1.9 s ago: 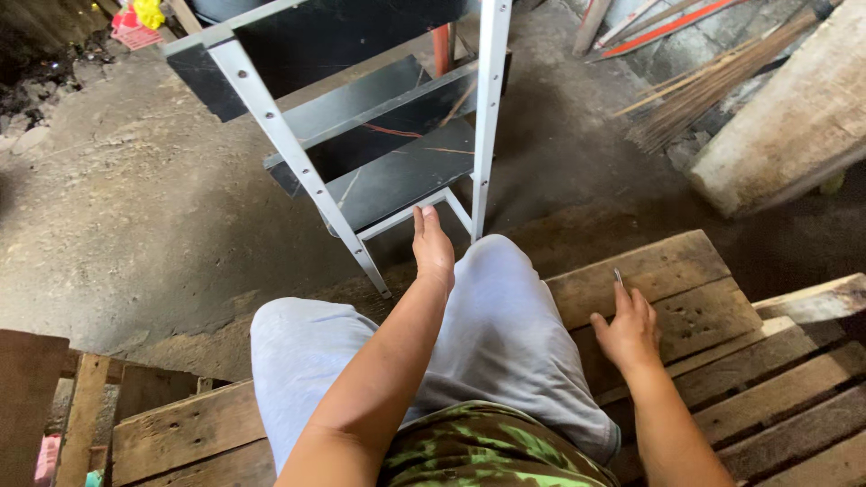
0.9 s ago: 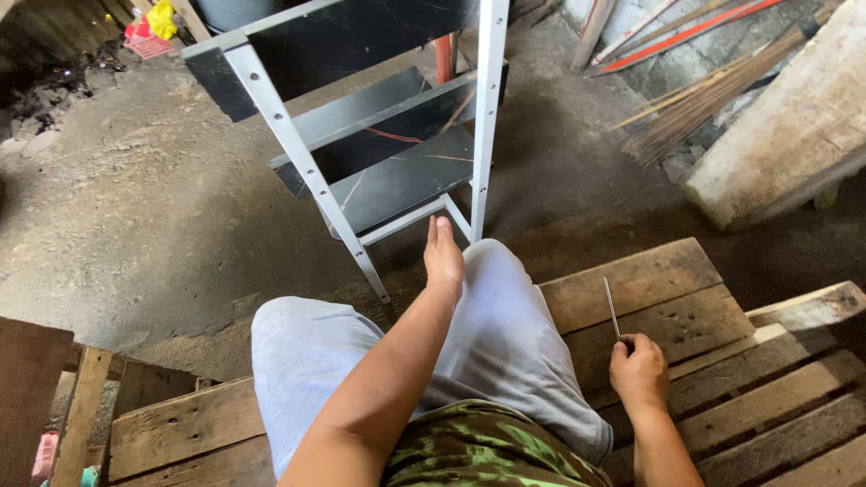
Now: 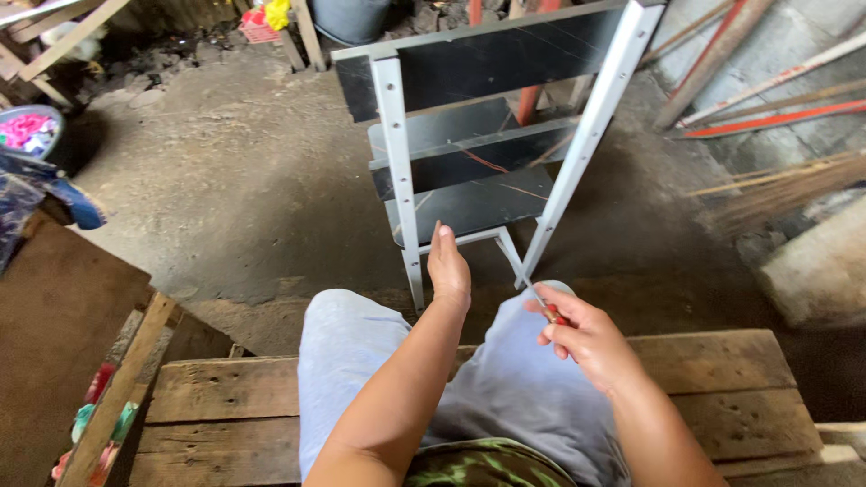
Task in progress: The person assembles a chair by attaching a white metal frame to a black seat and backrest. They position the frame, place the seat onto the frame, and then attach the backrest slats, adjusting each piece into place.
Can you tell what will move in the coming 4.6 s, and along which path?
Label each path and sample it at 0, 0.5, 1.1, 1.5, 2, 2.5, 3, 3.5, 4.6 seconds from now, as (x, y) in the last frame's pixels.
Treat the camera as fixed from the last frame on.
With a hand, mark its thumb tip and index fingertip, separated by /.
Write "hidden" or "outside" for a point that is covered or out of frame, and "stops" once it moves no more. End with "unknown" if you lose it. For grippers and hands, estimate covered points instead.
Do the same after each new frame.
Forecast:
red-handled screwdriver: (543, 304) (439, 249) (485, 216) (510, 159) (513, 158) (548, 156) (572, 154) (593, 217) (729, 408)
white metal chair frame with black backrest slats: (480, 160) (480, 160) (476, 166) (476, 167) (488, 166) (521, 170) (538, 169) (537, 168) (507, 167)
black marble-patterned seat panel: (463, 183) (463, 183) (455, 192) (452, 193) (453, 189) (444, 180) (452, 178) (462, 180) (462, 174)
left hand: (443, 229)/(440, 221) (367, 217)/(369, 207) (415, 207)/(389, 185) (413, 207)/(390, 189) (425, 212)/(398, 193) (466, 224)/(433, 215) (495, 229)/(461, 225) (493, 243)/(449, 218) (484, 269)/(445, 234)
right hand: (549, 330)/(540, 290) (478, 281)/(469, 257) (495, 225)/(494, 226) (509, 169)/(525, 154) (518, 168)/(527, 153) (550, 166)/(555, 151) (570, 165)/(575, 148) (594, 245)/(597, 227) (619, 403)/(650, 384)

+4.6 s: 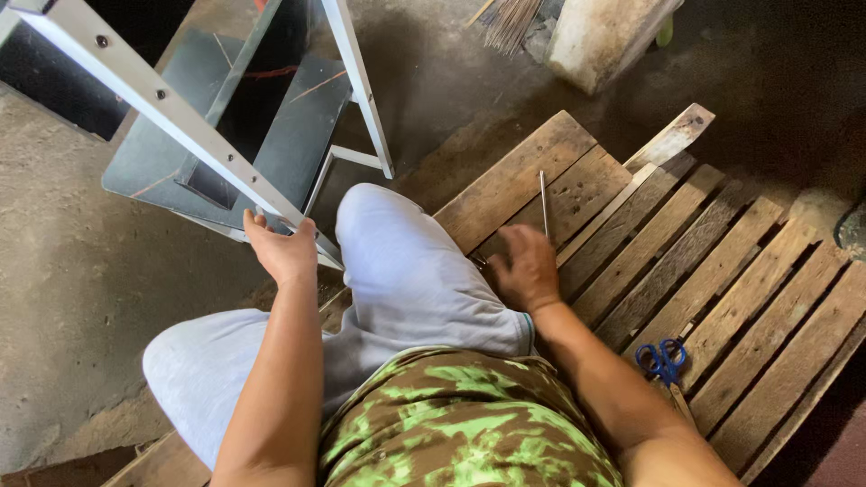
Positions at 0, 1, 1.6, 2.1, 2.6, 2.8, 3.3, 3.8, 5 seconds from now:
white metal chair frame with black backrest slats: (257, 101) (248, 105) (275, 88) (285, 97) (292, 94) (285, 90) (253, 98) (286, 123) (232, 50)
black marble-patterned seat panel: (223, 135) (223, 130) (232, 137) (226, 148) (215, 153) (210, 152) (173, 153) (206, 143) (164, 191)
left hand: (309, 219)/(246, 210) (296, 232)/(242, 224) (296, 231)/(246, 226) (289, 222)/(241, 215) (272, 217)/(219, 208) (268, 219)/(214, 209) (253, 212)/(203, 219) (243, 211)/(253, 212) (275, 234)/(281, 233)
right hand: (491, 258)/(503, 227) (516, 214)/(515, 206) (529, 210)/(534, 195) (465, 185)/(472, 147) (312, 183)/(296, 129) (255, 181)/(239, 120) (163, 136)/(164, 99) (178, 125)/(181, 129) (194, 49)/(188, 25)

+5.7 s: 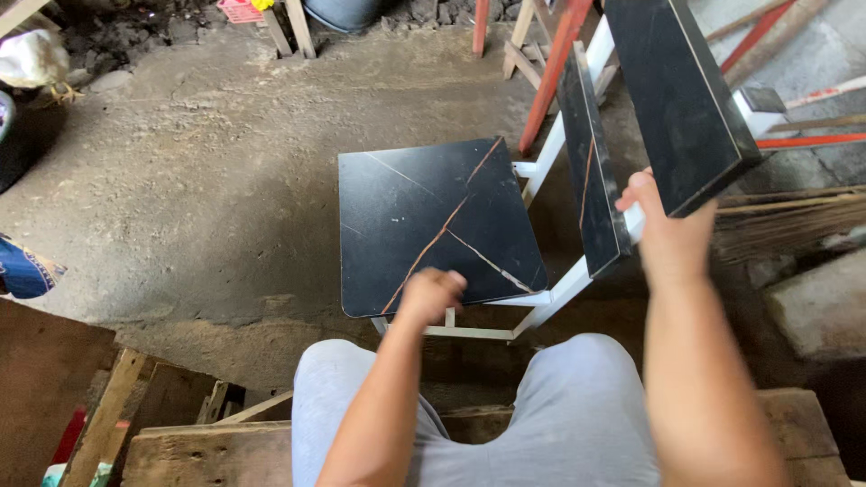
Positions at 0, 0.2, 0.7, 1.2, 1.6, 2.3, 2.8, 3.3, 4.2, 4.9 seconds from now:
white metal chair frame with black backrest slats: (590, 169) (598, 168) (598, 168) (598, 168) (598, 168) (605, 176) (620, 159) (639, 180) (640, 173) (650, 178)
black marble-patterned seat panel: (436, 227) (441, 224) (436, 226) (438, 220) (450, 227) (465, 230) (474, 229) (485, 245) (481, 238) (486, 237)
left hand: (458, 280)/(452, 289) (384, 260)/(363, 248) (363, 287)/(347, 279) (354, 275)/(342, 265) (353, 265)/(351, 254) (374, 266)/(369, 272) (393, 279)/(384, 285) (411, 295)/(404, 295) (412, 297)/(406, 289) (407, 302)/(402, 287)
right hand: (639, 189)/(641, 194) (609, 249)/(647, 227) (530, 309)/(530, 277) (506, 278)/(531, 248) (499, 306)/(520, 277) (572, 307)/(602, 300) (599, 275)/(615, 277) (585, 296)/(638, 291) (591, 295)/(616, 286) (575, 316)/(607, 300)

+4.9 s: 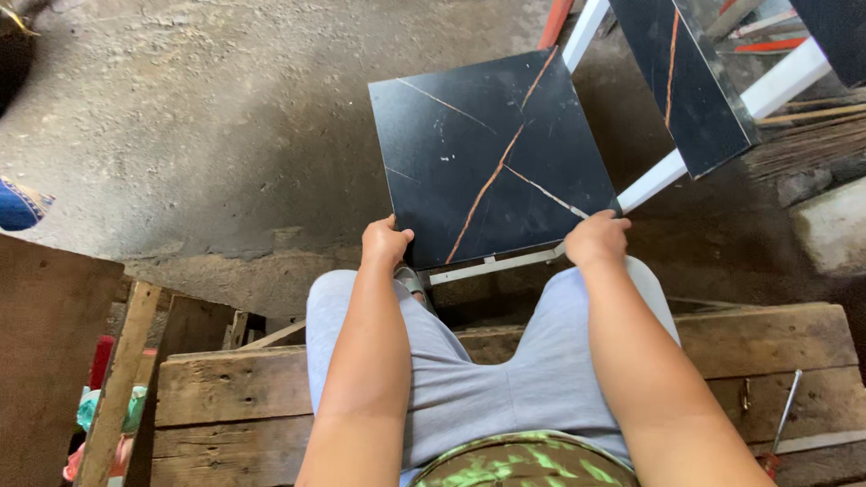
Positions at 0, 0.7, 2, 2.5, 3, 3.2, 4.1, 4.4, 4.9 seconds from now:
black marble-patterned seat panel: (490, 157) (487, 157) (474, 152) (469, 148) (466, 150) (456, 142) (451, 160) (466, 174) (488, 173)
left hand: (411, 232)/(405, 217) (404, 240)/(405, 228) (380, 236)/(369, 213) (374, 241)/(360, 220) (380, 239)/(381, 242) (369, 220)/(369, 219) (374, 211)/(354, 191) (387, 214)/(362, 197) (402, 201)/(384, 175)
right hand: (585, 234)/(617, 215) (541, 241)/(550, 232) (573, 219)/(589, 222) (565, 220)/(589, 216) (563, 199)/(576, 169) (543, 209)/(560, 189) (510, 224)/(507, 217) (496, 259)/(493, 257) (488, 263)/(490, 265)

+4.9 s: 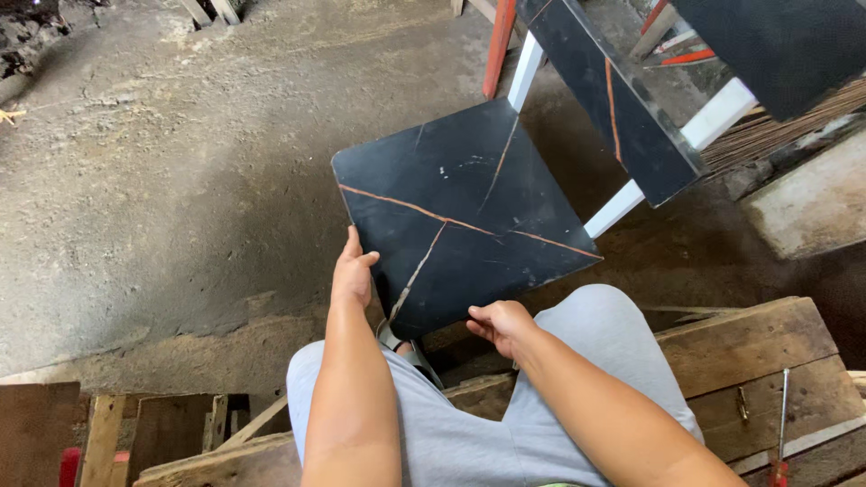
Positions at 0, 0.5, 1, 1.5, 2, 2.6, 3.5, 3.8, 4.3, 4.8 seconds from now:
left hand: (376, 255)/(354, 230) (381, 266)/(378, 241) (393, 295)/(393, 297) (398, 300)/(391, 310) (375, 290)/(375, 282) (387, 274)/(358, 247) (384, 266)/(357, 241) (387, 268)/(358, 244) (403, 302)/(385, 292) (407, 318)/(395, 315)
right hand: (472, 308)/(474, 310) (478, 302)/(474, 306) (559, 257)/(568, 257) (594, 261)/(598, 257) (598, 257)/(606, 257) (568, 237)/(579, 222) (524, 187)/(542, 163) (507, 213)/(523, 183) (480, 297)/(486, 249) (479, 325)/(472, 287)

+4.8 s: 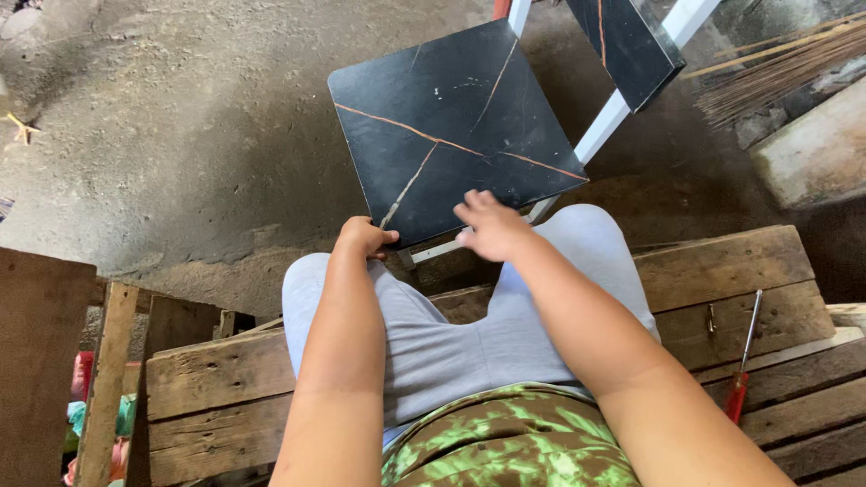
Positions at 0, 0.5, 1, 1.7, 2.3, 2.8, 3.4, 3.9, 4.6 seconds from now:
black marble-patterned seat panel: (452, 133) (456, 141) (457, 143) (456, 147) (457, 146) (456, 147) (446, 152) (445, 165) (445, 165)
left hand: (397, 236)/(386, 235) (391, 219)/(380, 216) (386, 192)/(389, 199) (393, 186)/(388, 182) (392, 188)/(383, 182) (393, 192)/(379, 183) (399, 236)/(386, 230) (400, 244)/(387, 243) (400, 244)/(397, 254)
right hand: (461, 239)/(457, 206) (503, 201)/(540, 170) (502, 200)/(540, 173) (498, 197)/(537, 172) (497, 196)/(530, 168) (488, 216)/(523, 169) (549, 193)/(573, 179) (573, 138)/(595, 134) (561, 180)/(583, 169)

